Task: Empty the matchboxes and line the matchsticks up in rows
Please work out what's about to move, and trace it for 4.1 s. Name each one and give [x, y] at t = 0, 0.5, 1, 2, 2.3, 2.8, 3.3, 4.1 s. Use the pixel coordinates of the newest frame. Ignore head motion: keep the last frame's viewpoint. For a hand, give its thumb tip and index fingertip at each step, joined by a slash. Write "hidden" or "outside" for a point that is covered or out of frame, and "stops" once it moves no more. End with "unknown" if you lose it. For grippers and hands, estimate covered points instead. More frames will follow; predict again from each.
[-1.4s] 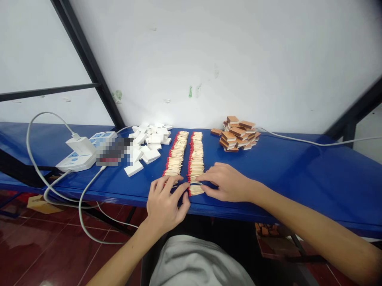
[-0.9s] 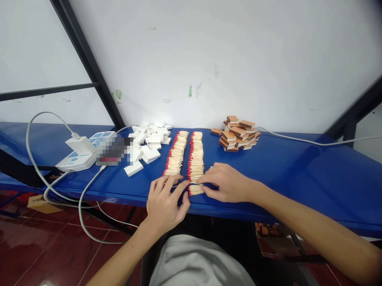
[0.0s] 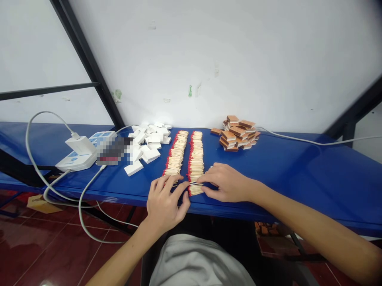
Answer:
white matchbox tray: hidden hidden [219, 171] [216, 176] [216, 182] [215, 181] [216, 181] [213, 187]
right hand: [203, 189]/[198, 187] [204, 187]/[202, 189] [221, 166]/[224, 167] [210, 174]/[212, 176] [207, 175]/[208, 177] [211, 177]/[210, 177] [213, 190]/[218, 180] [201, 194]/[203, 188]

